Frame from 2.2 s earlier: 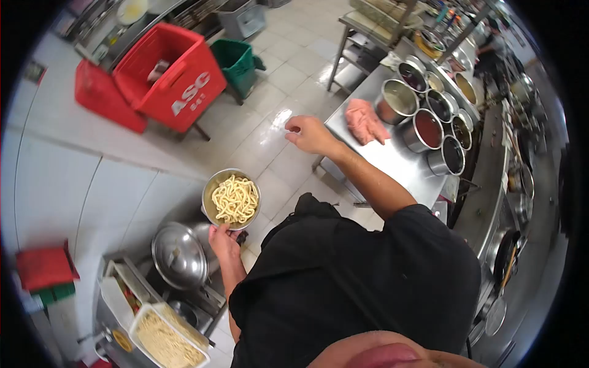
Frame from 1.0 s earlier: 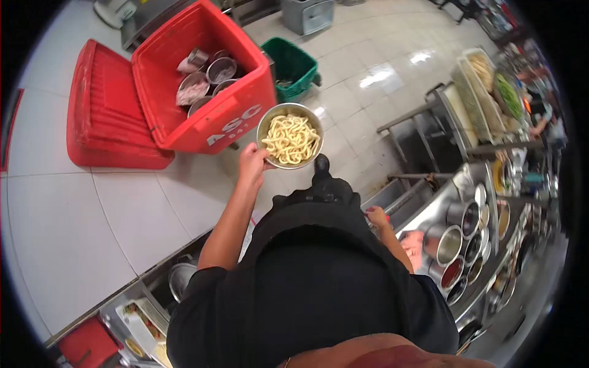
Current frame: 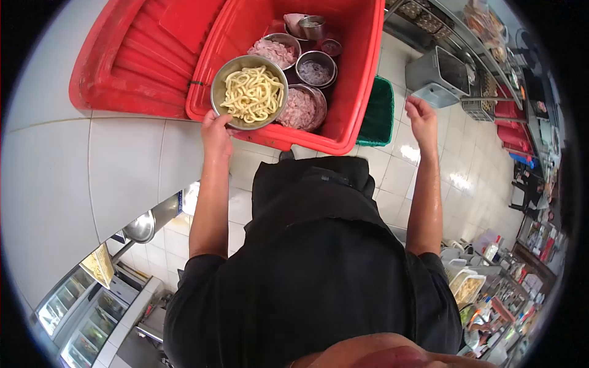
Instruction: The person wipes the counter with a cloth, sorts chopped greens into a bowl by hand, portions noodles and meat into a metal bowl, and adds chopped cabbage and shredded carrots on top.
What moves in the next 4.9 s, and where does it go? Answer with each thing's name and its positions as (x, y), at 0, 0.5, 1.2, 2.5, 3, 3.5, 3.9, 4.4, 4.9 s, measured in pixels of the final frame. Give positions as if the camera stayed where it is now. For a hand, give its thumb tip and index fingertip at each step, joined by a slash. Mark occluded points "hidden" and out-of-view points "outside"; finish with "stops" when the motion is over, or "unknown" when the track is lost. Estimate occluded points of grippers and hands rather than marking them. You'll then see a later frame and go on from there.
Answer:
metal bowl of thick noodles: (249, 92) (249, 95) (243, 94) (241, 97) (242, 95) (242, 93) (245, 89) (365, 126) (410, 161)
handful of raw shrimp: hidden hidden hidden hidden (315, 26) outside (353, 9) (437, 136) hidden
left hand: (229, 116)/(226, 110) (236, 119)/(232, 114) (236, 115)/(231, 111) (235, 117)/(230, 113) (235, 117)/(231, 111) (234, 116)/(230, 112) (236, 116)/(232, 110) (338, 140)/(335, 139) (387, 160)/(387, 161)
right hand: (407, 103)/(406, 100) (318, 10)/(318, 8) (317, 23)/(317, 24) (307, 28)/(311, 27) (311, 23)/(309, 23) outside outside (443, 132)/(439, 118) (445, 181)/(445, 175)

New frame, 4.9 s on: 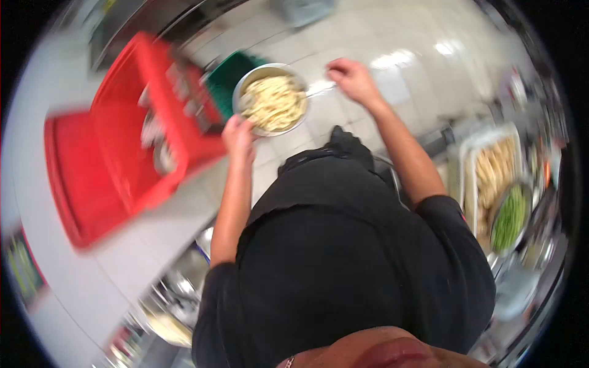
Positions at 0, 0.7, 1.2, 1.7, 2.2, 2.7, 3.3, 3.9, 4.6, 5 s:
metal bowl of thick noodles: (271, 99) (418, 50) (461, 51) (483, 54) (509, 75) (526, 108) (530, 136) (526, 144) stops
left hand: (250, 123)/(246, 125) (396, 38)/(394, 34) (449, 33)/(448, 28) (477, 38)/(477, 33) (505, 62)/(506, 59) (526, 97)/(527, 94) (532, 127)/(533, 125) (530, 137)/(531, 136) (530, 136)/(528, 134) (528, 115)/(526, 115)
right hand: (325, 74)/(325, 68) (450, 89)/(449, 89) (475, 57)/(477, 57) (489, 45)/(489, 46) (523, 76)/(522, 77) (536, 107)/(536, 109) (537, 141)/(536, 141) (541, 152)/(540, 151) (540, 165)/(539, 166) (535, 173)/(535, 174)

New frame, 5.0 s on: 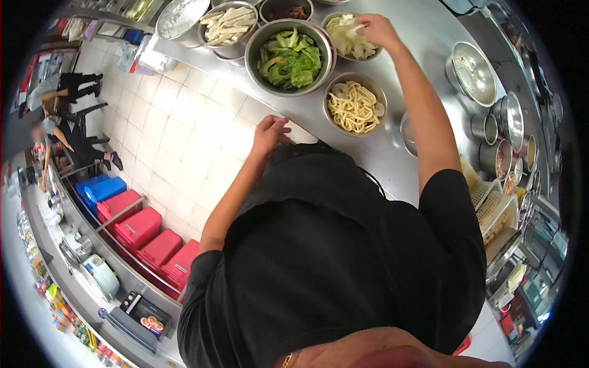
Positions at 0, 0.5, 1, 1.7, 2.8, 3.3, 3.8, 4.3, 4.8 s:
small cabbage scrap: hidden hidden hidden hidden (383, 43) (401, 67) (416, 225) (432, 304) hidden
left hand: (282, 120)/(286, 121) (257, 143)/(259, 144) (251, 155)/(252, 156) (249, 167)/(250, 168) (256, 172)/(255, 173) (263, 183)/(262, 183) (279, 153)/(279, 150) (324, 193)/(323, 191) (333, 240)/(332, 237)
right hand: (360, 30)/(355, 23) (375, 28)/(373, 25) (372, 32)/(369, 30) (373, 32)/(370, 24) (381, 32)/(378, 29) (410, 65)/(403, 55) (414, 226)/(418, 222) (431, 305)/(435, 305) (415, 333)/(416, 334)

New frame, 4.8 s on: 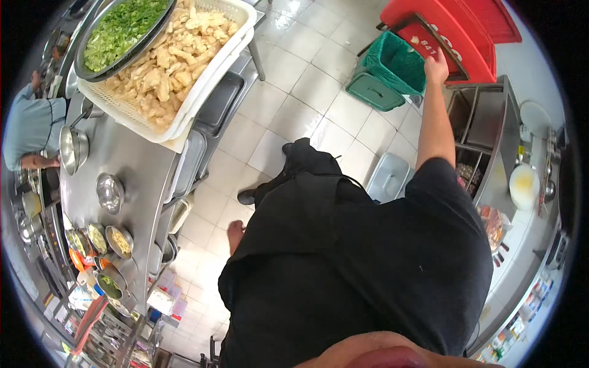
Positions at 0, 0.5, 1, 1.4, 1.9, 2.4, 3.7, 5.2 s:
handful of chopped cabbage: hidden hidden hidden hidden (99, 248) (90, 238) (112, 254) hidden
left hand: (241, 223)/(239, 223) (218, 232)/(219, 232) (242, 274)/(243, 271) (211, 275)/(212, 274) (207, 278)/(210, 276) (201, 284)/(202, 282) (205, 278)/(207, 276) (189, 281)/(190, 280)
right hand: (429, 54)/(433, 50) (236, 165)/(236, 165) (126, 245)/(112, 230) (95, 250)/(81, 245) (102, 244)/(95, 248) (88, 242)/(85, 238) (95, 252)/(91, 250) (114, 249)/(109, 246)

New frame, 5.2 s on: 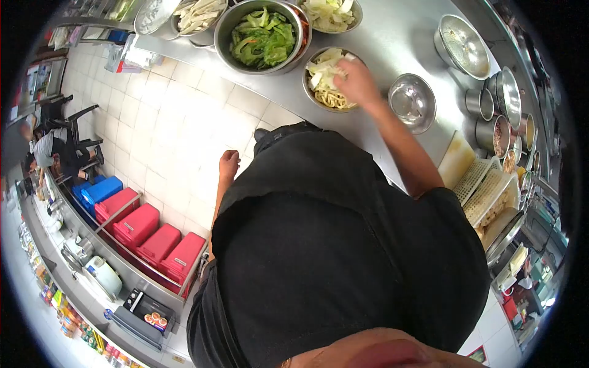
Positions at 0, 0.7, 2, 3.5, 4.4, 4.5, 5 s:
metal pot of leafy greens: (259, 36) (259, 36) (259, 36) (250, 34) (189, 61) (191, 61) (195, 65)
left hand: (237, 153)/(238, 152) (234, 146)/(235, 145) (219, 102)/(224, 99) (220, 56)/(221, 59) (170, 92)/(169, 98) (172, 94)/(171, 98) (175, 96)/(173, 105)
right hand: (338, 74)/(339, 59) (365, 5)/(365, 6) (340, 69)/(343, 59) (342, 64)/(344, 47) (271, 46)/(263, 25) (270, 46)/(262, 25) (268, 27)/(266, 18)

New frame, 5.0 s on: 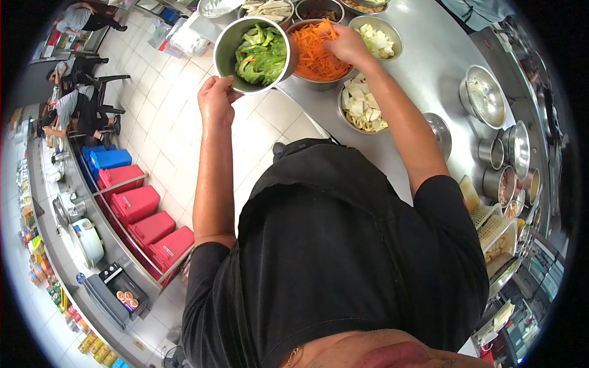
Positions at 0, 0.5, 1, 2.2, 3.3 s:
metal pot of leafy greens: (255, 55) (272, 48) (291, 42) (311, 49) (311, 49)
handful of shredded carrots: (325, 33) (373, 70) (365, 97) stops
left hand: (229, 76)/(226, 83) (242, 67)/(240, 72) (262, 53)/(260, 58) (258, 99)/(263, 101) (247, 176)/(248, 180)
right hand: (324, 43)/(324, 35) (368, 78)/(366, 68) (372, 106)/(369, 93) (382, 77)/(382, 77) (328, 1)/(326, 2)

